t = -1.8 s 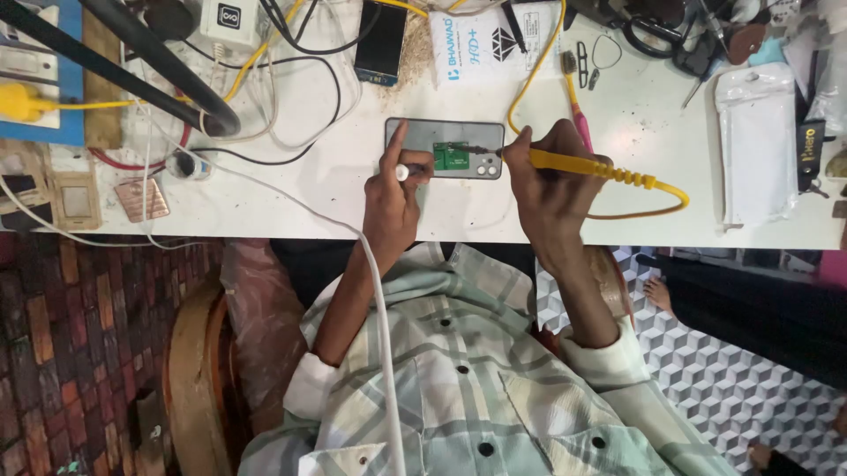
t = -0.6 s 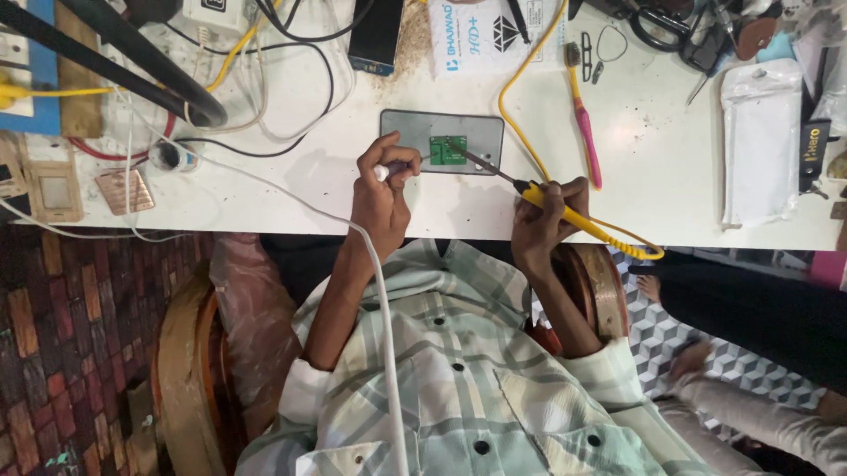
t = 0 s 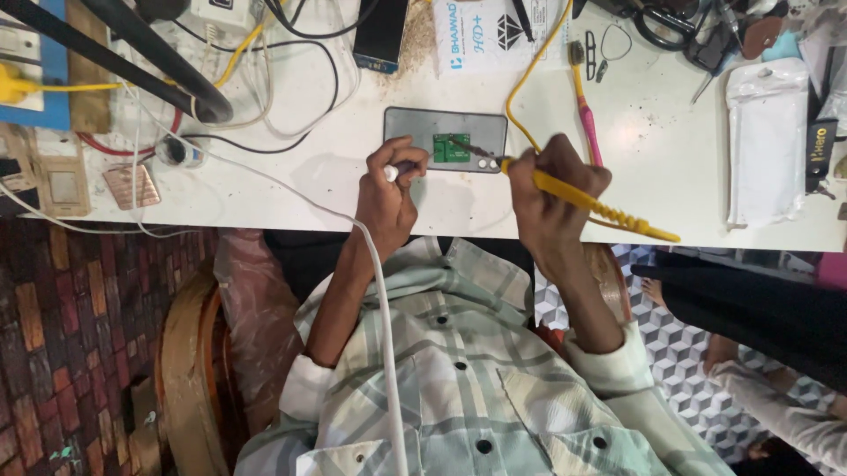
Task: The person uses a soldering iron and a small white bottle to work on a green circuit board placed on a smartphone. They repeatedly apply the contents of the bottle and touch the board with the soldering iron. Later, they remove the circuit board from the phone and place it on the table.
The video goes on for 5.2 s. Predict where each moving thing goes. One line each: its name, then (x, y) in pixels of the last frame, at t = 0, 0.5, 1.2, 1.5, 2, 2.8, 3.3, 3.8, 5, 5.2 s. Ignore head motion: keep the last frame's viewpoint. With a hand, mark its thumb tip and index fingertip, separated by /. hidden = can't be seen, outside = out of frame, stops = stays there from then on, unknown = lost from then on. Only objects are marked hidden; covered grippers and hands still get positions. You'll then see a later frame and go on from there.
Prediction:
yellow soldering iron: (556, 188) (550, 162) (625, 168) (588, 164) (576, 175) stops
right hand: (515, 165)/(520, 164) (506, 144)/(496, 141) (639, 151)/(622, 166) (611, 141)/(588, 156) (587, 156)/(570, 165) (588, 153)/(572, 164) (597, 151)/(580, 162) (593, 152)/(573, 162) stops

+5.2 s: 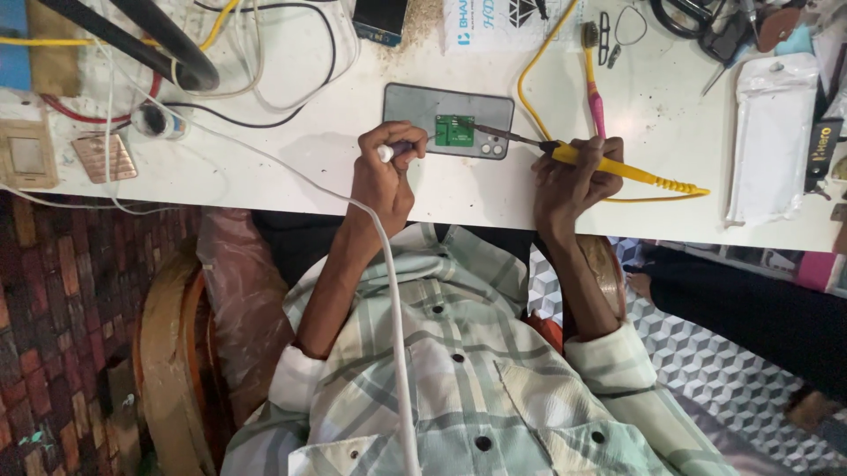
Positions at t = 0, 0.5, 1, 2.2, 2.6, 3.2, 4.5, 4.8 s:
yellow soldering iron: (582, 159) (573, 165) (564, 175) (588, 147) (574, 147) (569, 154) (575, 149) (571, 156)
small white-capped screwdriver: (400, 148) (400, 152) (405, 154) (395, 141) (396, 145) (394, 138) stops
left hand: (400, 153)/(399, 125) (399, 162)/(402, 132) (401, 160)/(404, 137) (395, 139)/(398, 128) (396, 141)/(400, 137) (393, 133)/(397, 131) (389, 135)/(390, 135) (387, 134)/(389, 132)
right hand: (600, 139)/(581, 149) (583, 144)/(569, 153) (573, 152)/(563, 164) (600, 128)/(578, 133) (578, 126)/(560, 131) (575, 132)/(558, 142) (580, 131)/(560, 138) (573, 136)/(558, 143)

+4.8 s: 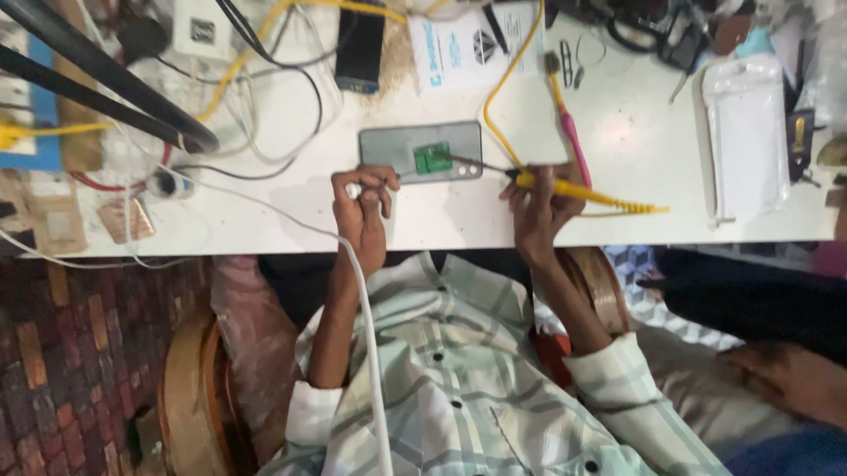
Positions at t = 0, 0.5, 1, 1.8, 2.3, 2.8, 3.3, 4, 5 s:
right hand: (547, 166)/(535, 173) (547, 164)/(534, 171) (551, 167)/(537, 174) (555, 164)/(539, 172) (557, 164)/(539, 170) (562, 157)/(542, 165) (561, 154)/(542, 162) (556, 156)/(538, 164) (528, 154)/(524, 168)

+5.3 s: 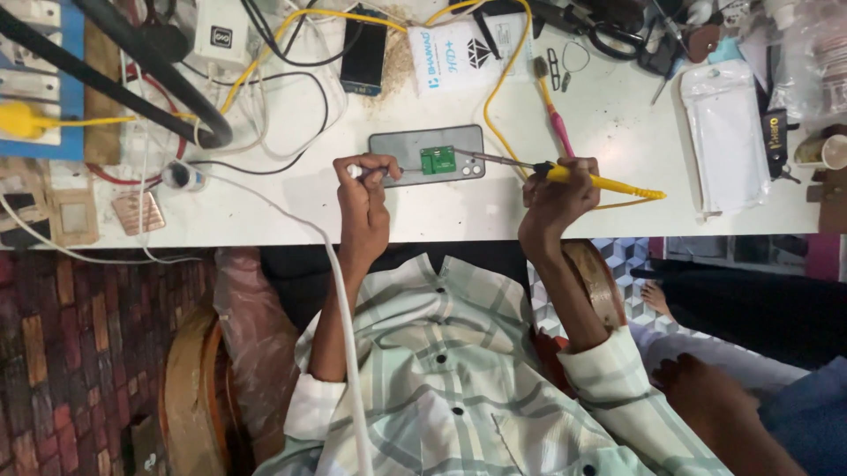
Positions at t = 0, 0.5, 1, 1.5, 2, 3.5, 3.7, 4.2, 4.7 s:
yellow soldering iron: (572, 176) (555, 172) (550, 172) (550, 172) (553, 170) (545, 182) (553, 171) (558, 152) (550, 116)
right hand: (583, 158)/(563, 166) (562, 156)/(544, 165) (559, 154)/(540, 164) (559, 154)/(538, 163) (560, 152)/(538, 162) (544, 156)/(532, 172) (545, 146)/(536, 167) (550, 126)/(541, 150) (540, 103)/(532, 118)

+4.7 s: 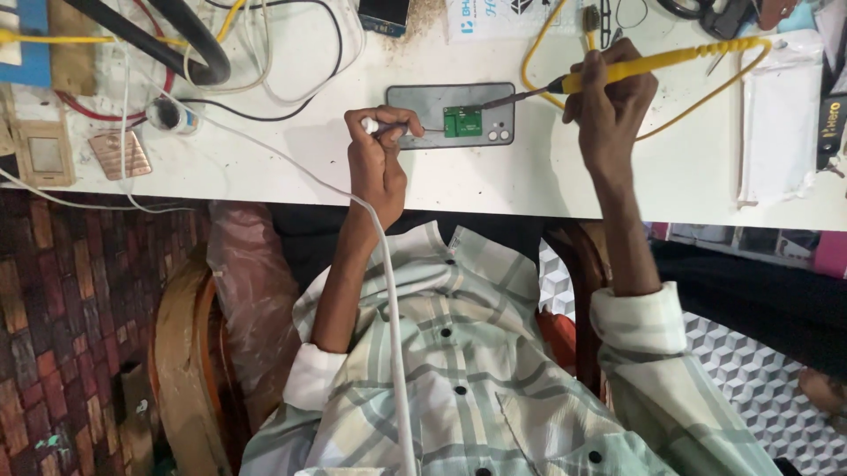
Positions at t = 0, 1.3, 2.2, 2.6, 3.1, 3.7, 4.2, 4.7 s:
yellow soldering iron: (602, 75) (556, 175) (586, 132) (574, 138) (579, 135) (584, 56) (579, 122) (620, 159)
small white-capped screwdriver: (392, 128) (392, 125) (401, 128) (397, 128) (402, 130) (434, 144) (412, 129) (408, 129)
left hand: (391, 125)/(389, 119) (390, 125)/(391, 118) (394, 142)/(397, 120) (393, 133)/(396, 119) (398, 135)/(399, 123) (431, 149)/(430, 141) (412, 134)/(408, 121) (406, 130)/(405, 119)
right hand: (594, 58)/(579, 76) (530, 153)/(537, 139) (551, 102)/(563, 132) (521, 114)/(532, 133) (521, 112)/(531, 122) (533, 60)/(539, 76) (523, 105)/(536, 117) (624, 131)/(603, 149)

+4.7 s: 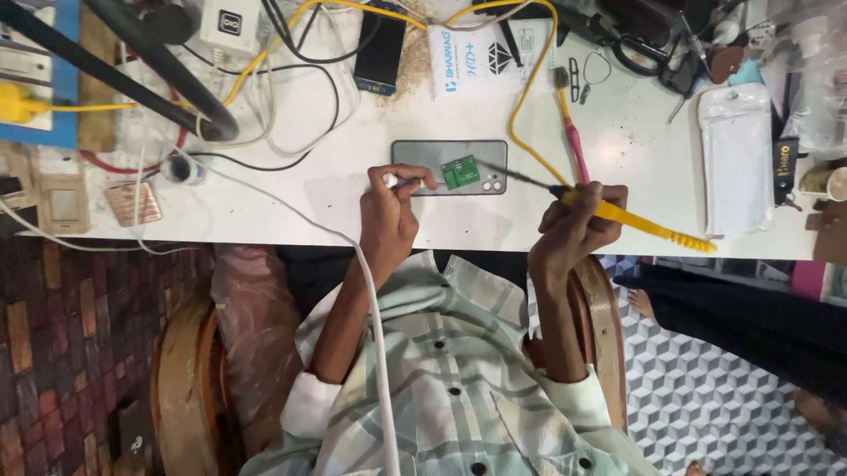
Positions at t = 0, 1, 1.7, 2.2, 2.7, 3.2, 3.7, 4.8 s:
yellow soldering iron: (598, 208) (589, 211) (577, 235) (577, 201) (587, 201) (595, 213) (584, 207) (582, 214)
green circuit board: (461, 172) (464, 176) (464, 177) (467, 175) (474, 169) (477, 170) stops
right hand: (599, 184)/(582, 199) (596, 194)/(581, 203) (573, 211)/(568, 219) (544, 167)/(548, 177) (548, 167)/(556, 185) (592, 190)/(589, 193) (583, 186)/(580, 194) (572, 189)/(574, 203)

